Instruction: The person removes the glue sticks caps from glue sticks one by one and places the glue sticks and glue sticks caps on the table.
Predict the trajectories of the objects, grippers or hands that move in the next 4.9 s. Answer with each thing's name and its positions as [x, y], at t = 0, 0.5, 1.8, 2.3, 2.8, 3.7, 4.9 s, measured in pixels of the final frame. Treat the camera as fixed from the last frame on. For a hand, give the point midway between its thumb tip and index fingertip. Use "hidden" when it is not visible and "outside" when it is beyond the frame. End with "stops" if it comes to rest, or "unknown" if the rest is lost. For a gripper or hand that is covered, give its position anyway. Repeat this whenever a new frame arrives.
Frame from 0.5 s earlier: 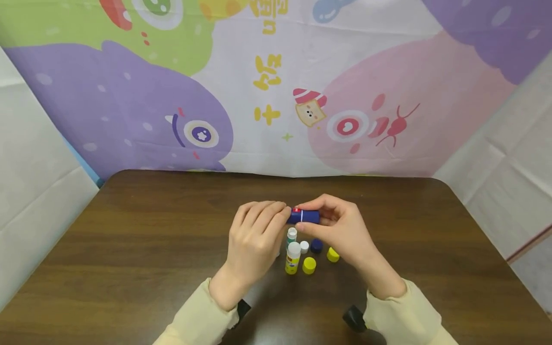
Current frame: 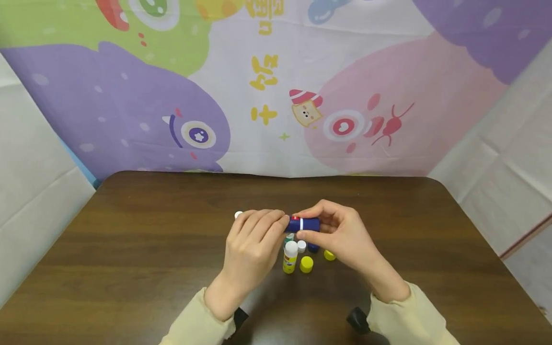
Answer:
dark blue glue stick: [290, 224] [280, 235] [274, 262] stops
dark blue glue stick cap: [311, 225] [329, 232] [324, 267] stops
slim green glue stick: hidden hidden [242, 229] [242, 229] [242, 229] [241, 228] [261, 228]
small white glue stick cap: [239, 215] [239, 215] [239, 215] [239, 215] [239, 215] [240, 218] [279, 223]
left hand: [283, 216] [279, 234] [272, 259] [268, 261] [230, 249] [244, 224] [262, 221]
right hand: [295, 224] [310, 232] [316, 264] [316, 264] [308, 230] [239, 213] [267, 225]

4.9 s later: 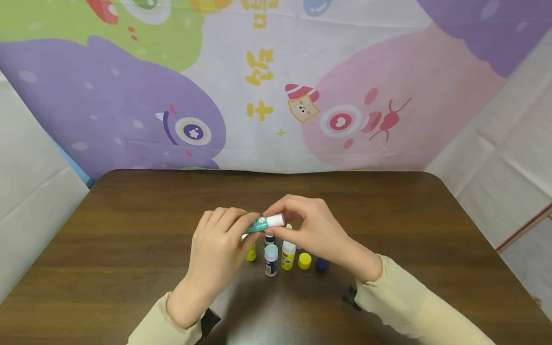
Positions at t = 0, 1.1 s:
slim green glue stick: [257, 226] [245, 254]
small white glue stick cap: [275, 220] [334, 247]
left hand: [258, 219] [251, 252]
right hand: [264, 223] [318, 244]

